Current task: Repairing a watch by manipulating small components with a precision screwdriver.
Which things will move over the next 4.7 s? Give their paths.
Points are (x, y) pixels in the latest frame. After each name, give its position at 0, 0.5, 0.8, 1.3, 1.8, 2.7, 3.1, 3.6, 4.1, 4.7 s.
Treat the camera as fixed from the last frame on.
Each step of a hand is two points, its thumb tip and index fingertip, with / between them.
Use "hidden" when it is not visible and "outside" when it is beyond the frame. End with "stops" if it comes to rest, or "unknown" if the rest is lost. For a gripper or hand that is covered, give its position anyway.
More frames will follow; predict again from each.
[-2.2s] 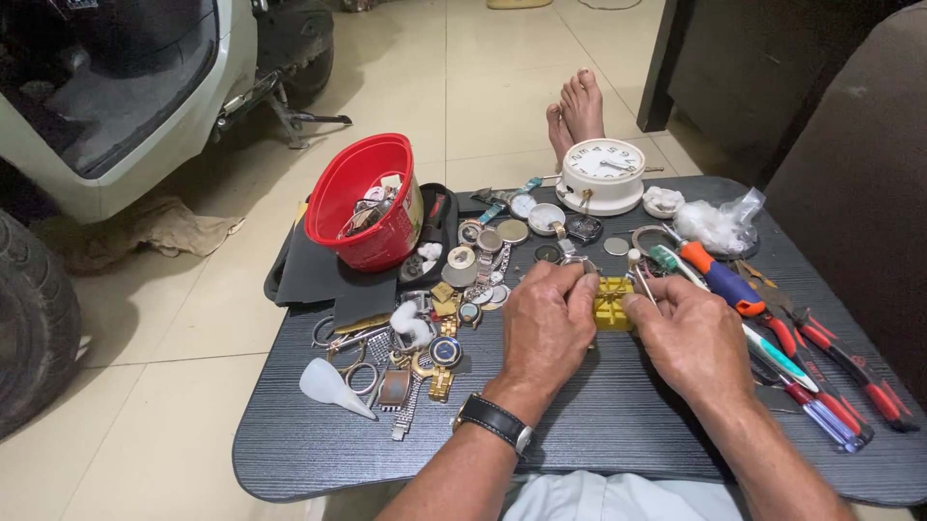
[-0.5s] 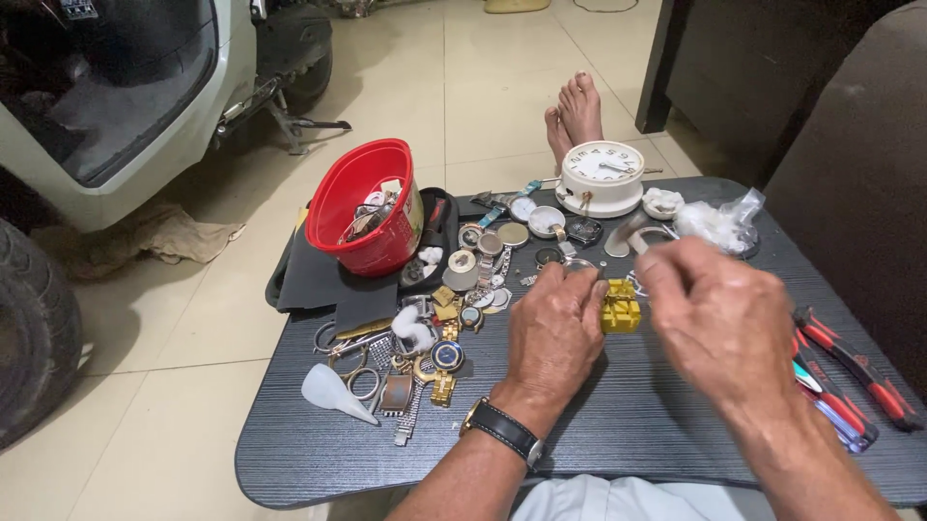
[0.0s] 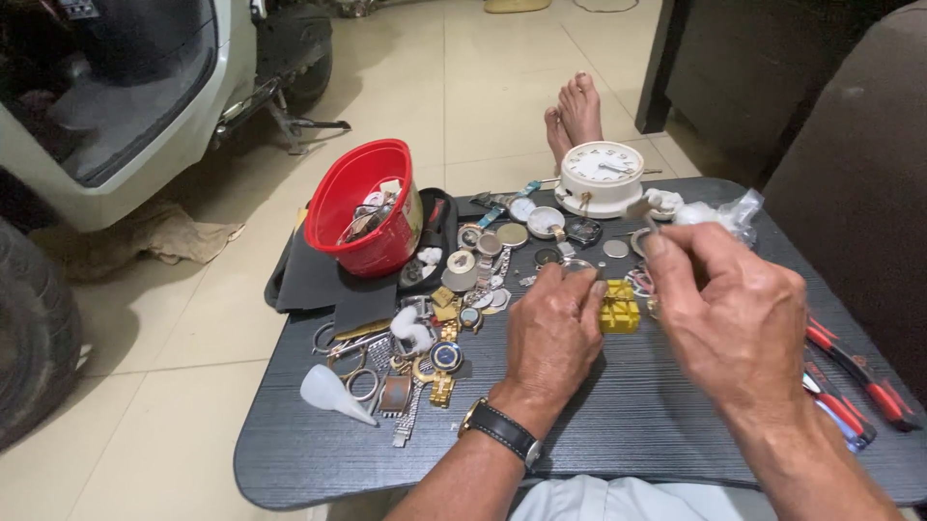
small watchmaker's hammer: (650, 224) (647, 242) (642, 242) (651, 288) (674, 274) (646, 276) (647, 275) (634, 278) (627, 283) (626, 285)
gold metal-band wristwatch: (613, 298) (611, 300) (609, 303) (605, 298) (610, 298) (610, 301) (593, 303) stops
left hand: (594, 290)/(597, 280) (594, 290)/(595, 286) (592, 293)/(590, 286) (580, 282)/(584, 283) (595, 288)/(594, 281) (587, 292)/(588, 287) (570, 285)/(563, 273) (560, 301)/(570, 292) (575, 309)/(583, 303) (567, 311)/(576, 302)
right hand: (662, 247)/(658, 242) (658, 263)/(649, 274) (648, 266)/(639, 279) (631, 313)/(636, 298) (667, 280)/(673, 256) (655, 298)/(664, 301) (660, 300)/(662, 302) (639, 301)/(647, 298) (634, 306)/(637, 300) (625, 307)/(633, 299)

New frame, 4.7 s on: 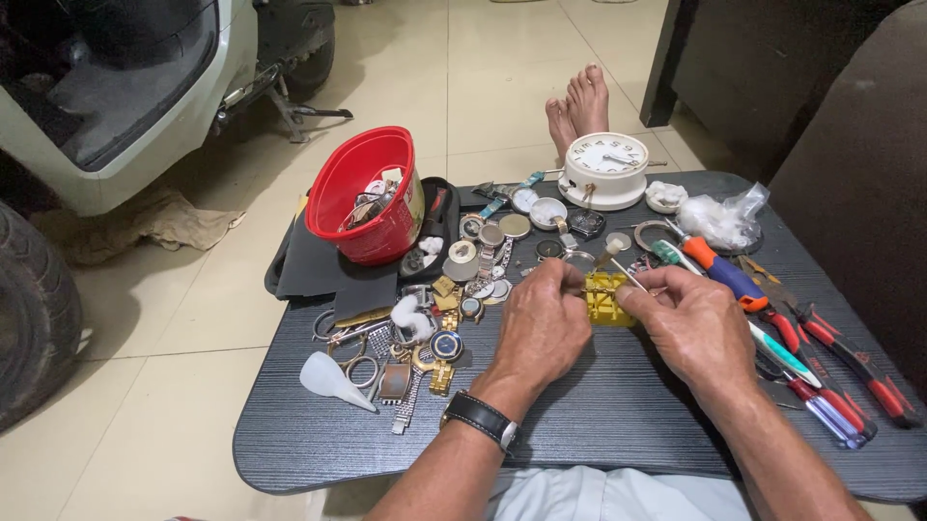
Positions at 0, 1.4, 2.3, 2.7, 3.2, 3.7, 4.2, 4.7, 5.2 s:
gold metal-band wristwatch: (594, 292) (596, 295) (593, 293) (590, 296) (573, 331) (577, 332) (577, 332) (581, 331) (586, 327)
left hand: (568, 301)/(578, 291) (578, 300)/(578, 297) (575, 297)/(571, 296) (569, 303)/(574, 293) (561, 267)/(564, 257) (576, 275)/(577, 265) (571, 276)/(572, 268) (572, 275)/(576, 268) (581, 272)/(590, 263)

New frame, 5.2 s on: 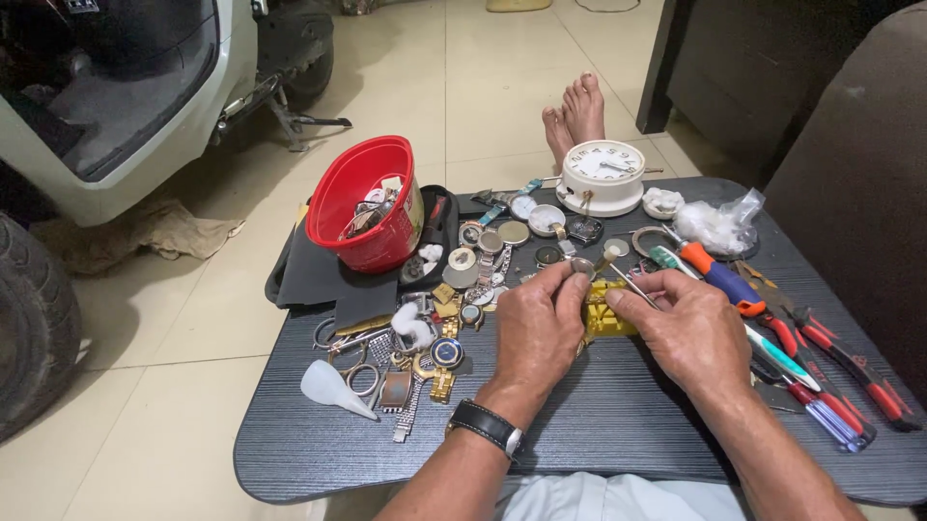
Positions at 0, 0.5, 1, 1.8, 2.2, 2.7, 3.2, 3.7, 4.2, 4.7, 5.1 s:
small watchmaker's hammer: (629, 282) (633, 283) (631, 283) (630, 283) (630, 283) (631, 284) (632, 284) (631, 285) (628, 251) (642, 238) (626, 259)
gold metal-band wristwatch: (585, 333) (579, 338) (575, 337) (575, 338) (575, 338) (576, 338) (579, 338) (598, 303) (606, 302) stops
right hand: (615, 303)/(632, 290) (617, 305)/(633, 292) (615, 304)/(632, 291) (612, 302)/(630, 290) (614, 303)/(632, 290) (614, 305)/(632, 294) (616, 302)/(634, 291) (620, 303)/(633, 294) (644, 271)/(646, 273) (663, 262)/(661, 250) (653, 280)/(651, 280)

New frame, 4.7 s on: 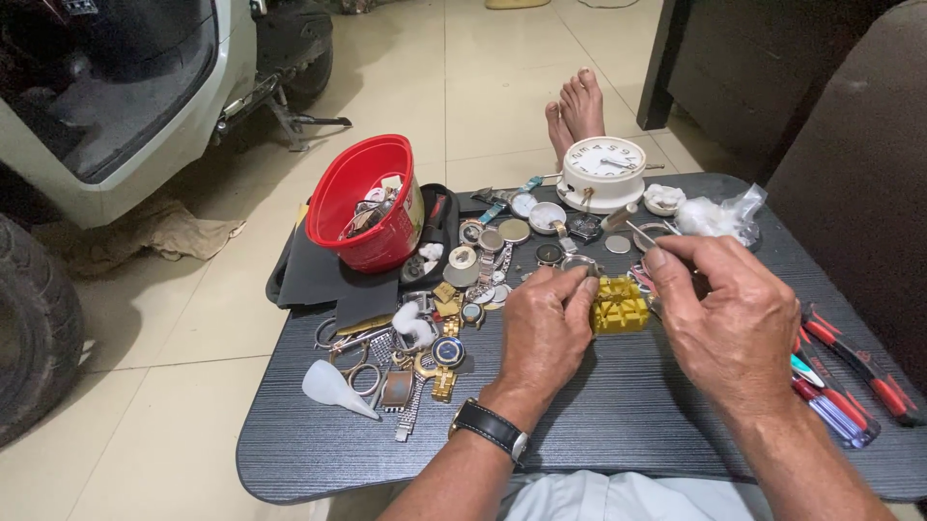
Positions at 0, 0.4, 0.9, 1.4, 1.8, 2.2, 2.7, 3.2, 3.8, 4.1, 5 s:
small watchmaker's hammer: (640, 234) (625, 256) (626, 257) (647, 251) (642, 271) (640, 271) (637, 274) (636, 273) (636, 275) (637, 274) (624, 263)
gold metal-band wristwatch: (607, 300) (607, 299) (609, 298) (611, 298) (606, 296) (607, 295) (606, 290) (606, 288) (573, 338) (581, 324) (584, 321)
left hand: (588, 287)/(592, 278) (588, 288)/(592, 279) (589, 289)/(595, 285) (591, 288)/(594, 283) (587, 291)/(587, 290) (593, 298)/(590, 289) (605, 301)/(594, 304) (598, 294)/(599, 284) (570, 258)/(573, 228) (557, 290)/(578, 282) (573, 285)/(573, 291)
right hand: (662, 259)/(660, 246) (652, 277)/(650, 277) (658, 273)/(658, 271) (653, 280)/(658, 286) (623, 297)/(637, 303) (627, 291)/(636, 303) (615, 293)/(634, 307) (610, 299)/(631, 300) (613, 303)/(631, 301) (612, 301)/(633, 300) (608, 291)/(605, 285)

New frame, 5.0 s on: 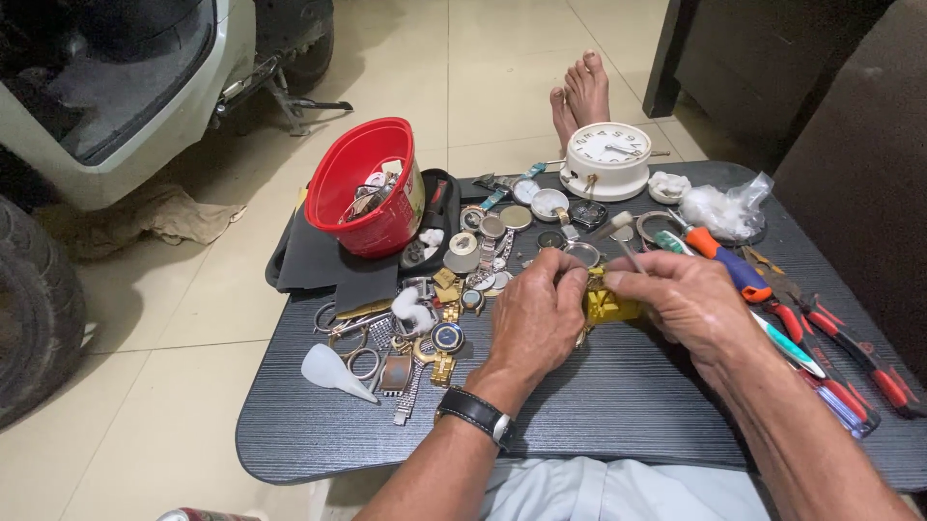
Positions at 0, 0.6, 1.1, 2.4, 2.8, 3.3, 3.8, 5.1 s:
small watchmaker's hammer: (629, 253) (618, 257) (609, 262) (622, 259) stops
gold metal-band wristwatch: (587, 311) (584, 286) (579, 308) (577, 325) stops
thin metal pin punch: hidden (558, 283) (556, 280) hidden (537, 254) (561, 258) stops
left hand: (577, 274)/(576, 281) (570, 298)/(578, 278) (571, 300)/(577, 271) (563, 295)/(577, 275) (547, 268)/(547, 242) (568, 273)/(568, 260) (570, 273)/(567, 258) (578, 276)/(575, 264)

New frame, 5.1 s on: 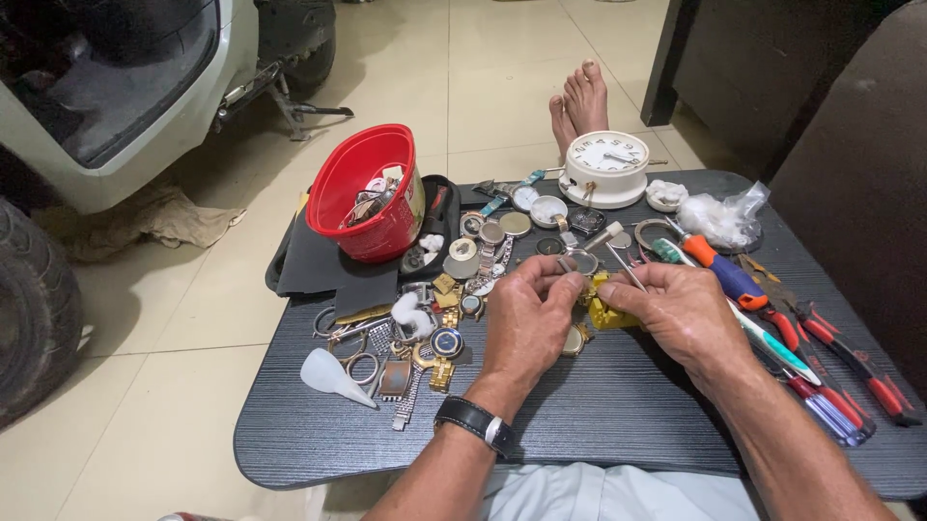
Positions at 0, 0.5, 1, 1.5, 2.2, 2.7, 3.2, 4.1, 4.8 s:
small watchmaker's hammer: (623, 265) (623, 264) (621, 264) (620, 264) (620, 259) (626, 227) (626, 227) (626, 227) (626, 236)
gold metal-band wristwatch: (575, 333) (575, 332) (583, 329) (598, 285) (597, 276) (603, 279) (603, 276) (602, 274) (607, 295)
left hand: (578, 281)/(575, 269) (574, 279)/(571, 265) (580, 279)/(583, 267) (586, 285)/(584, 277) (588, 288)/(588, 281) (586, 283)/(595, 276) (587, 281)/(594, 269) (592, 280)/(585, 264) (597, 296)/(593, 296)
right hand: (605, 297)/(607, 290) (606, 297)/(608, 287) (604, 297)/(608, 287) (605, 302)/(609, 288) (612, 290)/(610, 277) (617, 243)/(619, 276) (606, 252)/(613, 284) (622, 251)/(620, 265) (604, 258)/(609, 269)

